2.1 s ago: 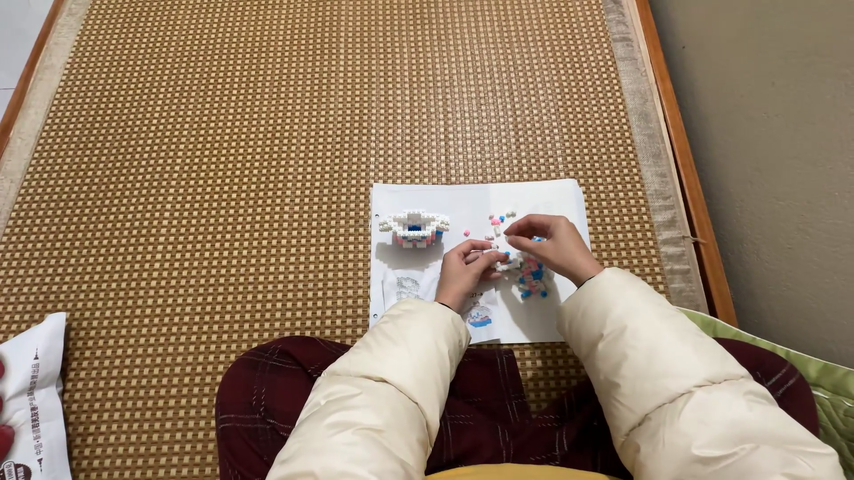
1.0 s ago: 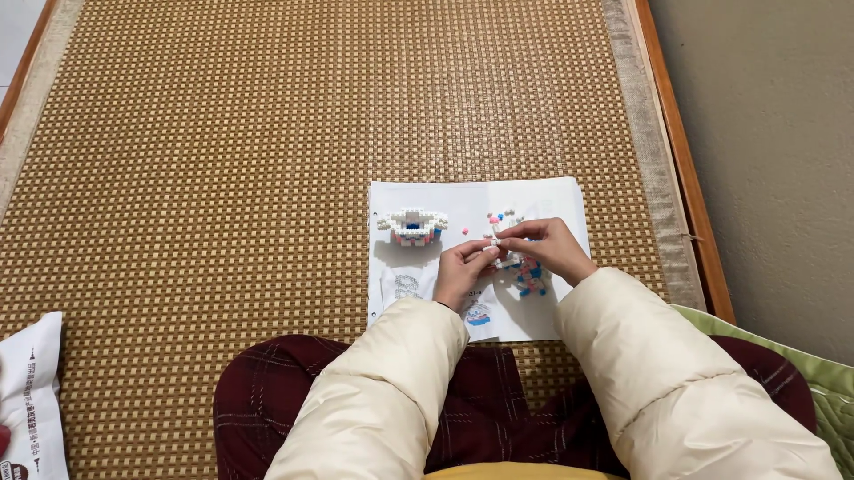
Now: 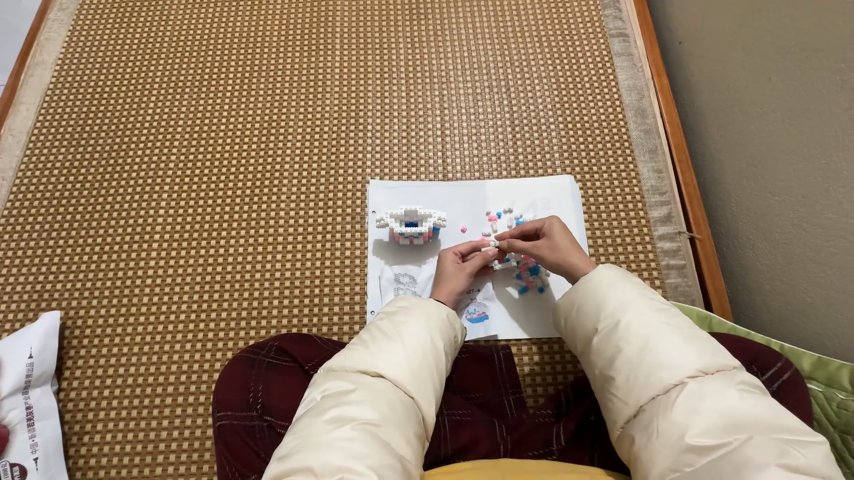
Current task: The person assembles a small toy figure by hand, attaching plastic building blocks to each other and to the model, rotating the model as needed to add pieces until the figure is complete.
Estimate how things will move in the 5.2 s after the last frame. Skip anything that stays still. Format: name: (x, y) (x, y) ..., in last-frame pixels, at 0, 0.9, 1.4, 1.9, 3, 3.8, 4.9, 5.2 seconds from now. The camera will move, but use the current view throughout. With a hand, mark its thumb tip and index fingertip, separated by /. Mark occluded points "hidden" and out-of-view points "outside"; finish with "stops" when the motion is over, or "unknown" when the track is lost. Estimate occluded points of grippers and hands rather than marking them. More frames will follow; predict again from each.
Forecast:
small white block assembly: (499, 259) (496, 264) (509, 279) (509, 277) (489, 263) (491, 254) stops
left hand: (495, 253)/(490, 244) (501, 252)/(497, 247) (503, 261)/(502, 260) (502, 259)/(501, 258) (490, 250)/(490, 243) (478, 244)/(483, 232) (485, 245)/(488, 235) (485, 244)/(488, 236)
right hand: (502, 249)/(497, 240) (501, 254)/(496, 246) (521, 228)/(522, 220) (527, 223)/(529, 222) (507, 235)/(506, 229) (501, 240)/(500, 238) stops

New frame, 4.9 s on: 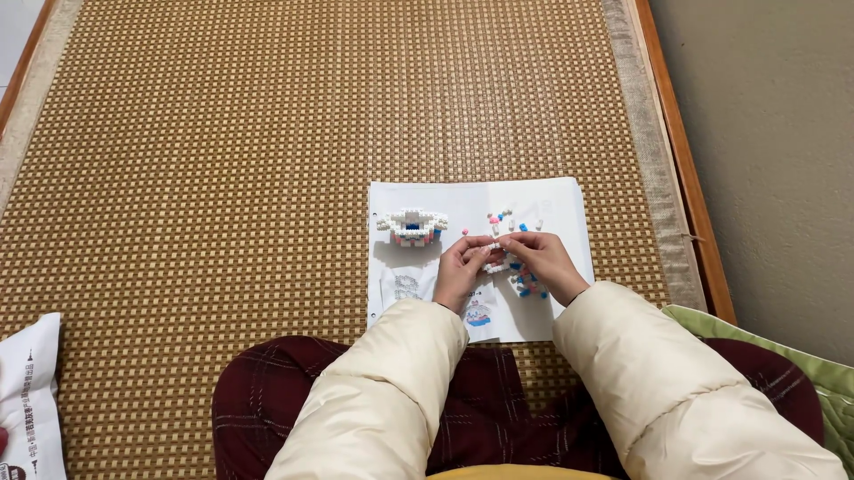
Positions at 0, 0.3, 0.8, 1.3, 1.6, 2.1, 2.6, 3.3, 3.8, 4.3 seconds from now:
right hand: (496, 243)/(497, 244) (499, 243)/(499, 243) (500, 244)/(500, 244) (499, 245)/(500, 245) (500, 239)/(502, 236) (503, 246)/(502, 240) (508, 254)/(509, 249) (505, 248)/(504, 255) (513, 227)/(510, 216) (513, 214)/(514, 212)

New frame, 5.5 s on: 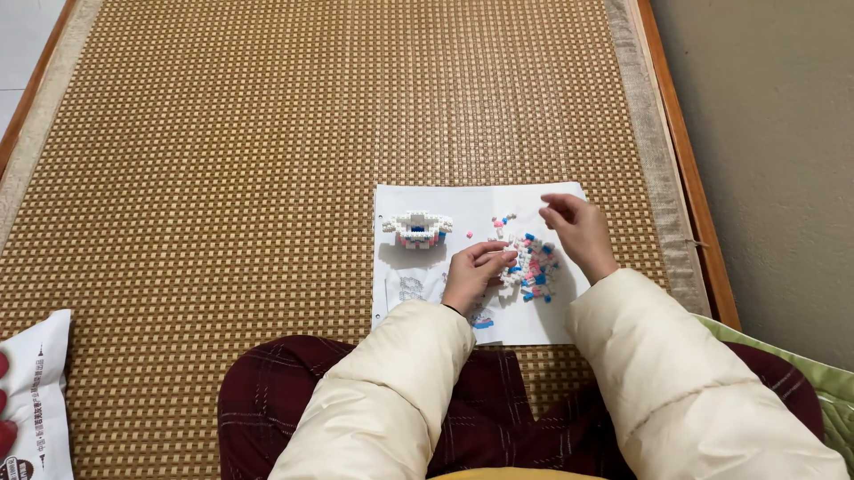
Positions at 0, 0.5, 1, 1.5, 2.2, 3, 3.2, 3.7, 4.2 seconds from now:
small white block assembly: (512, 269) (512, 264) (511, 265) (506, 256) stops
left hand: (510, 257)/(506, 246) (510, 252)/(505, 247) (512, 255)/(503, 238) (507, 248)/(497, 232) stops
right hand: (542, 212)/(543, 202) (516, 233)/(515, 227) (511, 243)/(510, 236) (507, 241)/(506, 232) (506, 240)/(505, 232) (506, 240)/(506, 228) (508, 243)/(506, 227) (507, 239)/(504, 209) (512, 237)/(511, 218)

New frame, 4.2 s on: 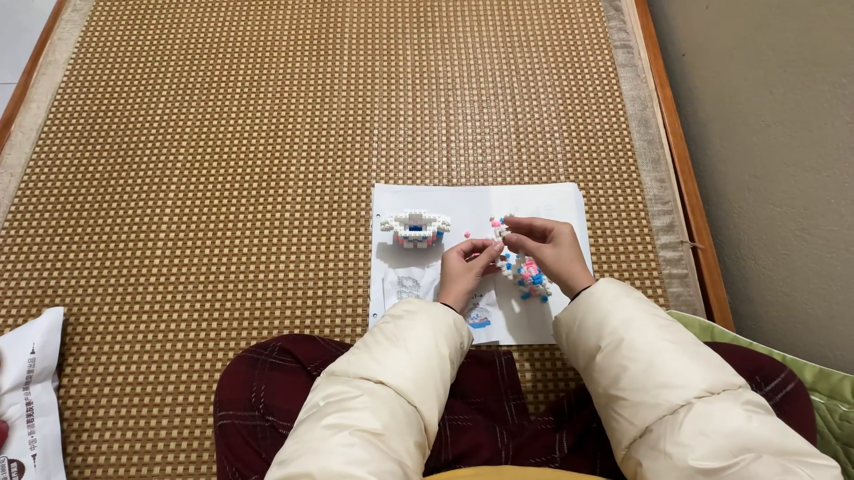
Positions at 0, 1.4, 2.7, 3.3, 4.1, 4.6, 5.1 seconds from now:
small white block assembly: (503, 256) (482, 267) (498, 267) (497, 262) (495, 254) (500, 260) (492, 243)
tiny white block: hidden hidden hidden (502, 244) (499, 239) (512, 238) (516, 226)
left hand: (502, 245)/(495, 246) (484, 241)/(481, 245) (504, 256)/(504, 254) (503, 251)/(500, 257) (500, 244)/(501, 247) (508, 250)/(505, 256) (486, 234)/(495, 228)
right hand: (509, 238)/(509, 220) (573, 277)/(573, 267) (519, 274)/(518, 270) (508, 256)/(507, 244) (506, 250)/(506, 239) (523, 245)/(518, 233) (519, 235)/(520, 223)

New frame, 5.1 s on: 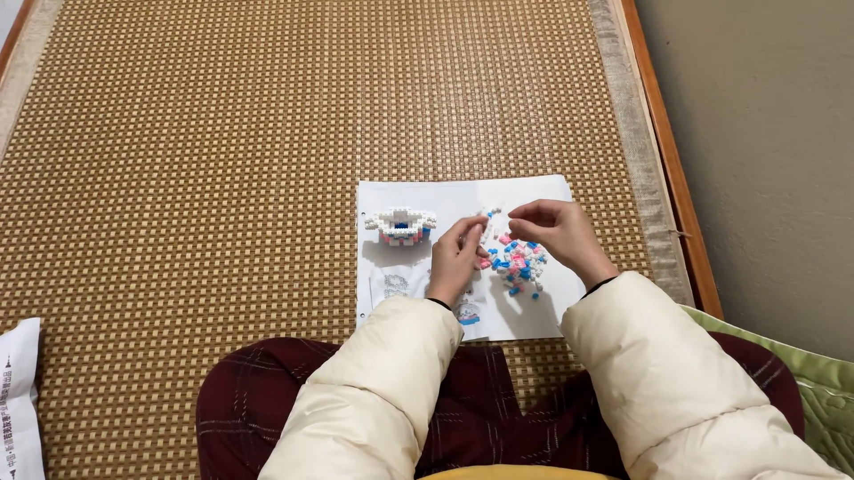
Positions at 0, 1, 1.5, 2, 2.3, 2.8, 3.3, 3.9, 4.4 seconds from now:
left hand: (478, 229)/(487, 222) (493, 231)/(499, 232) (491, 228)/(497, 231) (491, 234)/(496, 239) (493, 237)/(496, 239) (500, 245)/(496, 236) (499, 242)/(494, 231) (496, 237)/(493, 230) (490, 236)/(489, 232)
right hand: (511, 228)/(512, 217) (503, 232)/(503, 218) (506, 233)/(506, 220) (508, 223)/(507, 213) (511, 226)/(508, 214) (504, 231)/(501, 225) (501, 228)/(497, 225) (519, 212)/(510, 211) (517, 224)/(514, 211)

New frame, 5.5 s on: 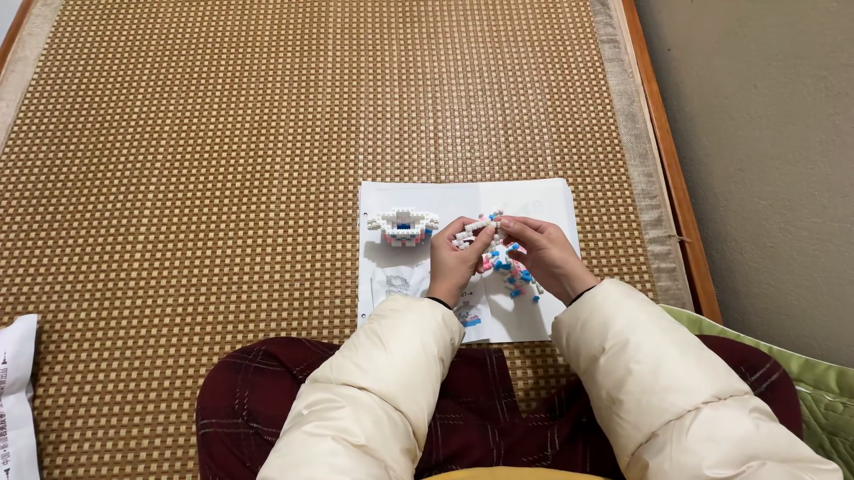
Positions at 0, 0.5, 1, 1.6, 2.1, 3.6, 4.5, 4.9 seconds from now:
small white block assembly: (475, 233) (474, 233) (475, 233) (473, 232) (472, 232) (488, 253) stops
right hand: (504, 222)/(496, 220) (503, 219)/(495, 215) (505, 217)/(496, 211) (501, 219)/(496, 213) (501, 221)/(496, 216) (502, 236)/(497, 232) (493, 242)/(493, 236) (491, 243)/(491, 237)

